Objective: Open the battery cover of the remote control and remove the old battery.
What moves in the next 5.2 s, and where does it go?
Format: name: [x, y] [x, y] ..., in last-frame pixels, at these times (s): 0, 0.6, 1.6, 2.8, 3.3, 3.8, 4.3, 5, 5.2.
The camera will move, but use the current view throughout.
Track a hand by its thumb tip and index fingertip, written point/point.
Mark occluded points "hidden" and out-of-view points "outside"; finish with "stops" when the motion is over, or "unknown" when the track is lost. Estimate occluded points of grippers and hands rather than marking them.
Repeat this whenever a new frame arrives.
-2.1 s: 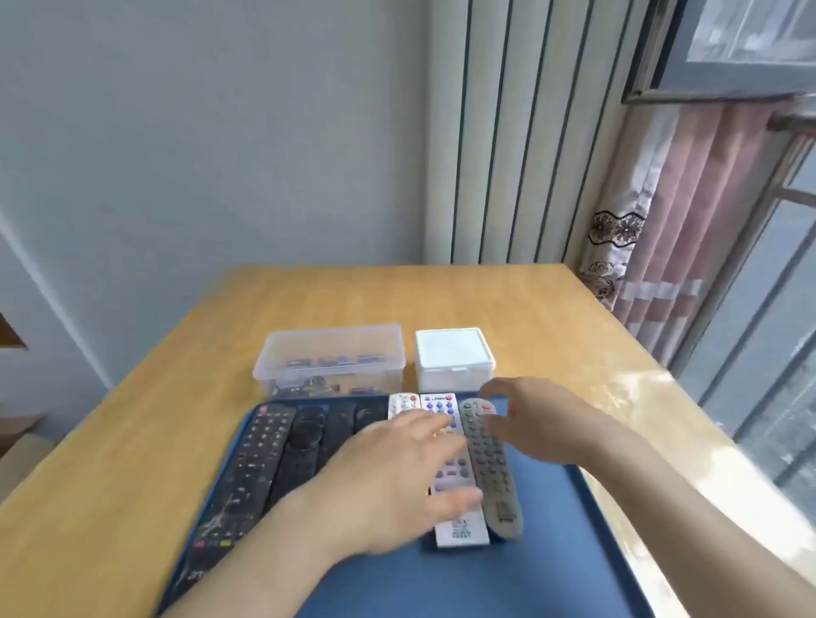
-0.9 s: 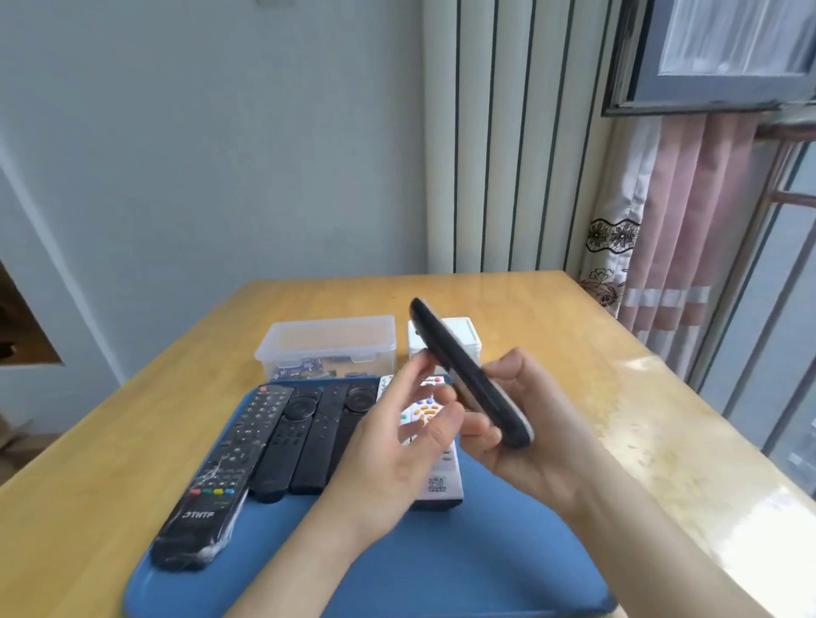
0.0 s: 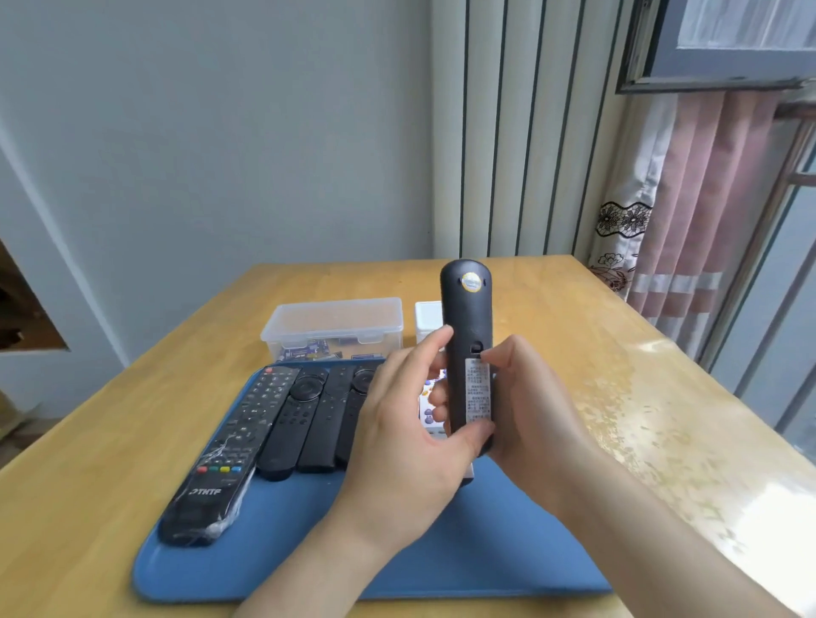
gray remote with rounded black back: [469, 354] [472, 363] [477, 367] [481, 347] [451, 355] [466, 369] [451, 365] [442, 377] [438, 382]
black battery cover with white label: [478, 387] [474, 398] [476, 410] [475, 534] stops
purple and silver battery: hidden hidden hidden [476, 359] [447, 378] [465, 394] [443, 385] stops
purple and silver battery: hidden hidden hidden [489, 357] [464, 389] [480, 402] [459, 388] [455, 394] [457, 406]
left hand: [486, 426]/[462, 327] [476, 434]/[463, 333] [480, 441]/[477, 358] [472, 420]/[493, 412] [449, 396]/[441, 341] [469, 415]/[464, 358] [450, 404]/[452, 344] [448, 397]/[445, 351] [444, 381]/[434, 357]
right hand: [473, 366]/[426, 373] [475, 365]/[437, 375] [477, 380]/[445, 368] [474, 382]/[446, 333] [456, 368]/[419, 343] [476, 380]/[439, 387] [460, 365]/[425, 369] [456, 367]/[422, 375] [453, 368]/[422, 385]

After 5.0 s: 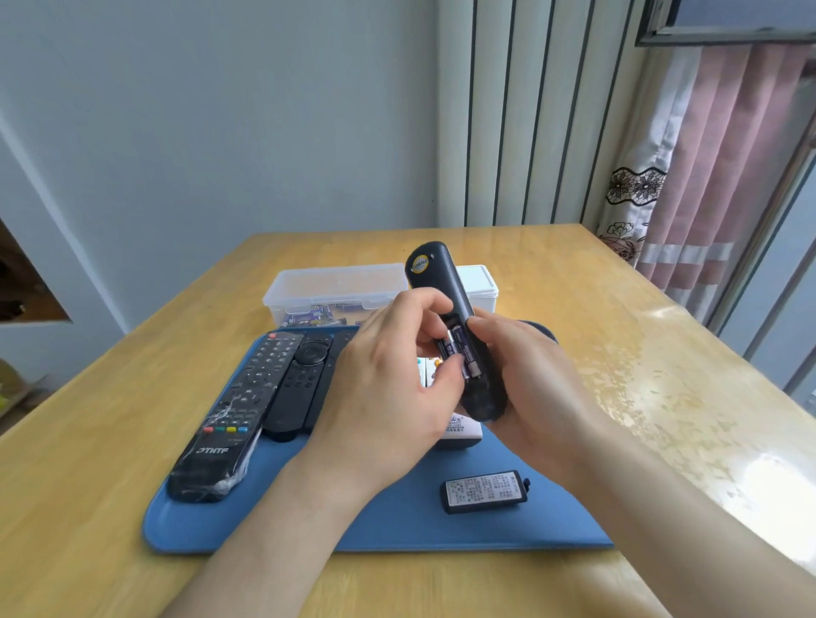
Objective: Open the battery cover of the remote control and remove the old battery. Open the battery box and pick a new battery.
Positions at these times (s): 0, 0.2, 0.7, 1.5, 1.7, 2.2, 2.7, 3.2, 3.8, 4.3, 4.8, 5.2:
gray remote with rounded black back: [456, 331] [452, 336] [455, 340] [451, 336] [459, 355] [476, 370] [456, 382] [541, 299] [510, 376] [541, 364] [544, 374] [544, 374]
purple and silver battery: [467, 354] [469, 365] [471, 372] [461, 313] [472, 319] [488, 333] [467, 343] [419, 324] [434, 389] [579, 420] hidden hidden
left hand: [459, 356]/[458, 308] [455, 340]/[445, 315] [460, 341]/[452, 280] [454, 324]/[438, 326] [472, 337]/[454, 341] [500, 361]/[466, 360] [481, 346]/[481, 319] [423, 327]/[439, 297] [441, 368]/[464, 364] [576, 424]/[606, 437] [468, 301]/[501, 321] [472, 292]/[449, 283]
right hand: [467, 328]/[431, 336] [464, 328]/[432, 345] [459, 331]/[427, 342] [461, 314]/[457, 310] [465, 303]/[446, 314] [487, 319]/[475, 336] [480, 350]/[462, 338] [553, 289]/[572, 265] [519, 374]/[524, 367] [562, 366]/[571, 376] [569, 326]/[547, 327] [507, 309]/[511, 249]

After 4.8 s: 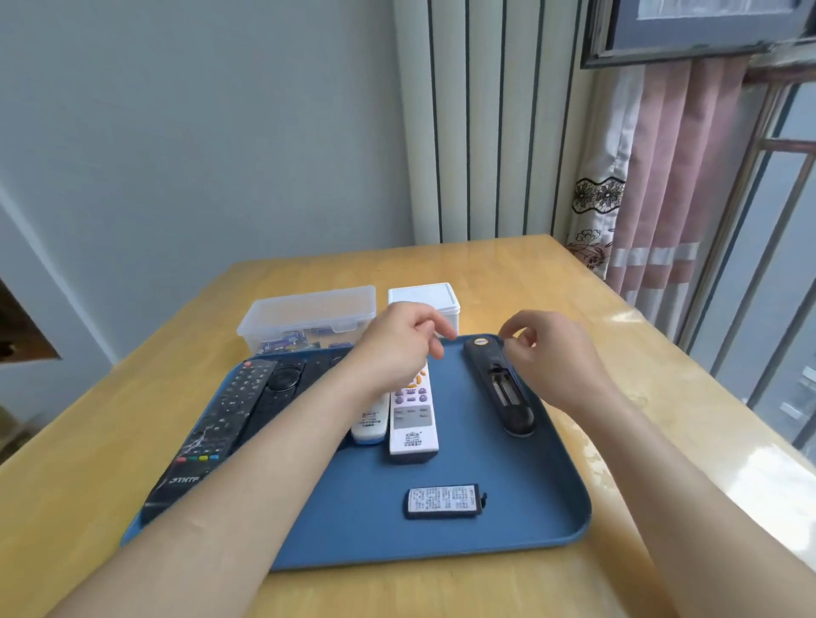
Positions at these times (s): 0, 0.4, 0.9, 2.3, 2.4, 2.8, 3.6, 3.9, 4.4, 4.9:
left hand: [423, 321]/[453, 338] [434, 309]/[413, 302] [424, 273]/[407, 281] [305, 318]/[321, 309] [317, 327]/[321, 309] [290, 333]/[294, 309] [275, 291]/[287, 282] [267, 235]/[249, 235] [288, 277]/[301, 277] [297, 315]/[320, 324]
right hand: [519, 338]/[500, 340] [465, 325]/[467, 267] [437, 333]/[433, 263] [417, 301]/[417, 257] [389, 310]/[380, 274] [358, 323]/[346, 313] [344, 306]/[349, 246] [340, 311]/[360, 282] [359, 293]/[359, 282] [462, 368]/[482, 341]

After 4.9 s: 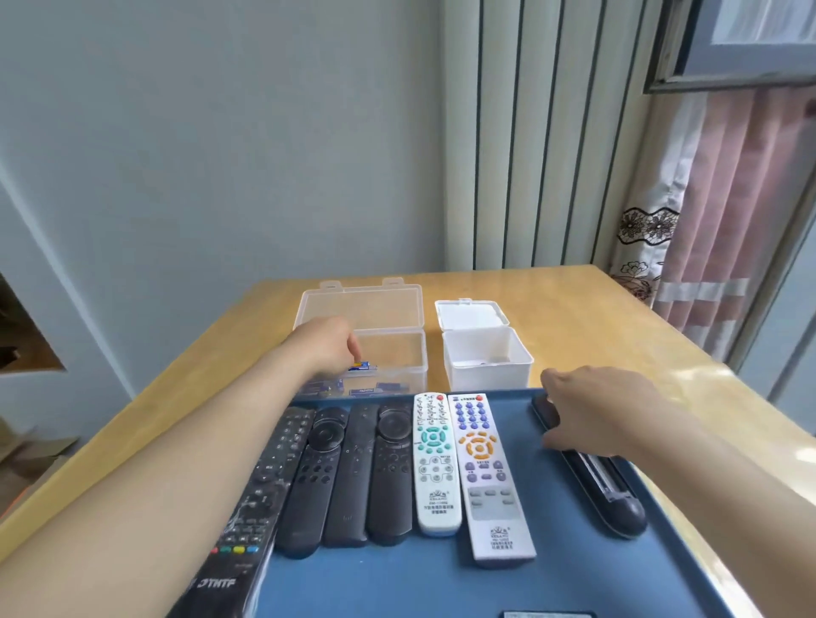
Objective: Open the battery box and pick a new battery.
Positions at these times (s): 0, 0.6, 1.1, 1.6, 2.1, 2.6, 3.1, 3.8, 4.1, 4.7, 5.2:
black and gold battery: hidden hidden hidden hidden hidden hidden hidden [342, 340] [334, 334] [353, 357] [360, 348]
black and gold battery: hidden hidden hidden hidden hidden hidden hidden [303, 357] [303, 357] [320, 363] [321, 363]
left hand: [337, 354]/[360, 364] [313, 374]/[320, 375] [304, 349]/[312, 358] [316, 380]/[320, 377] [319, 366]/[323, 363] [310, 362]/[315, 362] [322, 402]/[312, 382] [334, 356]/[316, 365] [326, 349]/[326, 348] [323, 363]/[334, 356] [313, 359]/[323, 358]
right hand: [538, 433]/[559, 400] [386, 334]/[365, 345] [357, 361]/[361, 357] [354, 361]/[356, 360] [363, 360]/[356, 362] [335, 370]/[332, 375] [351, 370]/[348, 371] [353, 353]/[353, 354] [334, 329]/[334, 333] [352, 350]/[347, 346] [359, 350]/[350, 346]

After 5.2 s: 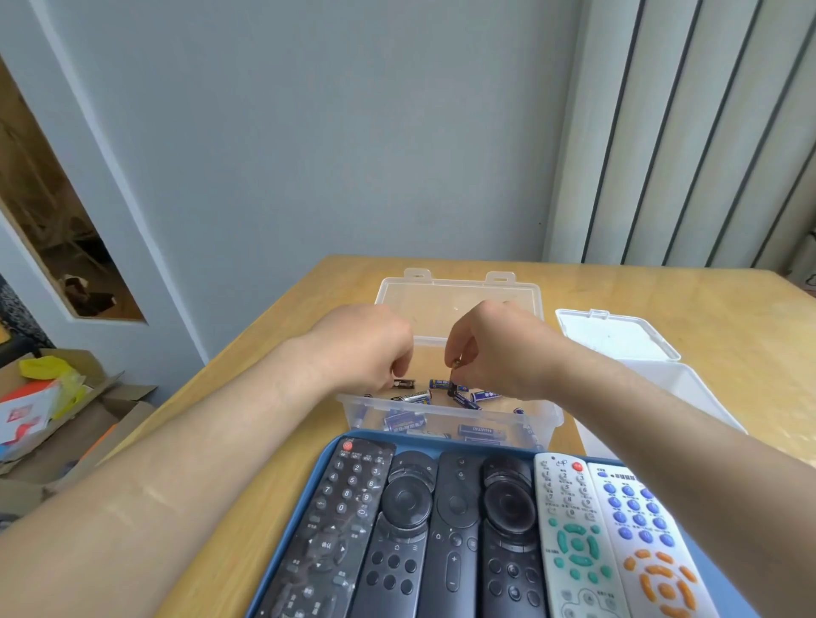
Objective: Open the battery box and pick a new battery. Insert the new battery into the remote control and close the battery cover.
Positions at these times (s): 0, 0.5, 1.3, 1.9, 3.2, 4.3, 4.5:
black and gold battery: [455, 367] [471, 332] outside outside outside outside outside
black and gold battery: [402, 382] [456, 341] outside outside hidden hidden hidden
left hand: [389, 370]/[402, 369] [454, 342]/[463, 343] [767, 595]/[763, 568] [688, 571]/[707, 594] outside outside outside
right hand: [453, 370]/[441, 362] [471, 321]/[459, 311] [777, 609]/[759, 582] outside outside outside/[811, 548] outside/[778, 549]

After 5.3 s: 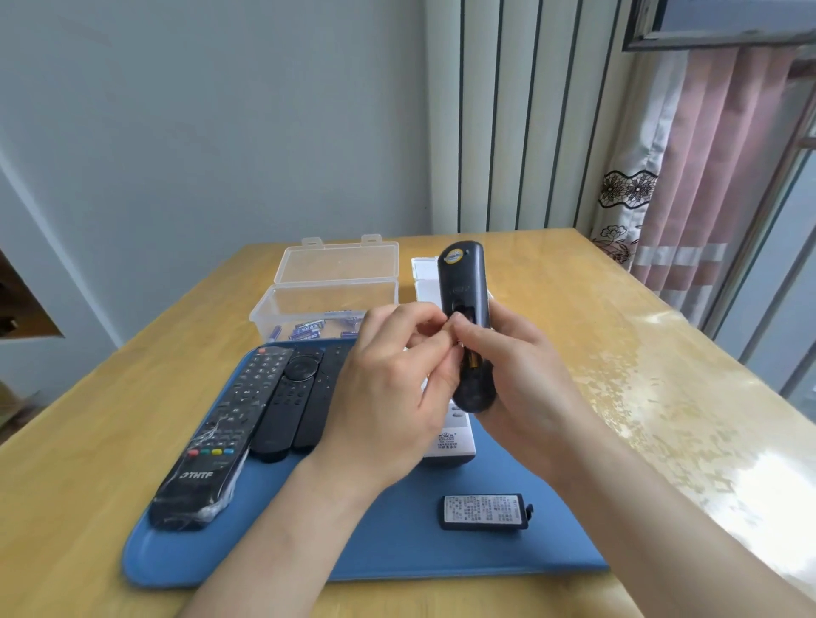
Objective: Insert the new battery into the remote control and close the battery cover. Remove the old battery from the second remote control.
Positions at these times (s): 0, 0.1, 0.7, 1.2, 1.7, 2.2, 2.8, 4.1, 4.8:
gray remote with rounded black back: [467, 325] [470, 331] [501, 335] [467, 333] [461, 337] [458, 337] [462, 316] [517, 334] [531, 363]
black battery cover with white label: [485, 511] [485, 511] [510, 527] [435, 328] [458, 348] [461, 359] [447, 356] hidden hidden
black and gold battery: [473, 356] [474, 356] [512, 358] [480, 352] hidden hidden hidden hidden hidden
black and gold battery: [474, 344] [478, 345] [497, 350] [468, 356] hidden hidden hidden hidden hidden
white remote with orange buttons and dark back: [453, 431] [453, 431] [453, 431] [453, 431] [453, 431] [453, 431] [453, 431] [455, 361] [450, 310]
left hand: [454, 339]/[459, 327] [452, 343]/[463, 339] [534, 508]/[567, 492] [431, 317]/[428, 286] [454, 330]/[457, 294] [458, 341]/[454, 296] [485, 369]/[459, 304] [461, 395]/[450, 365] [448, 348]/[433, 297]
right hand: [451, 317]/[434, 317] [449, 327]/[434, 323] [490, 341]/[474, 315] [484, 294]/[432, 308] [468, 305]/[427, 316] [467, 313]/[429, 320] [446, 334]/[433, 290] [502, 361]/[499, 383] [441, 325]/[409, 331]

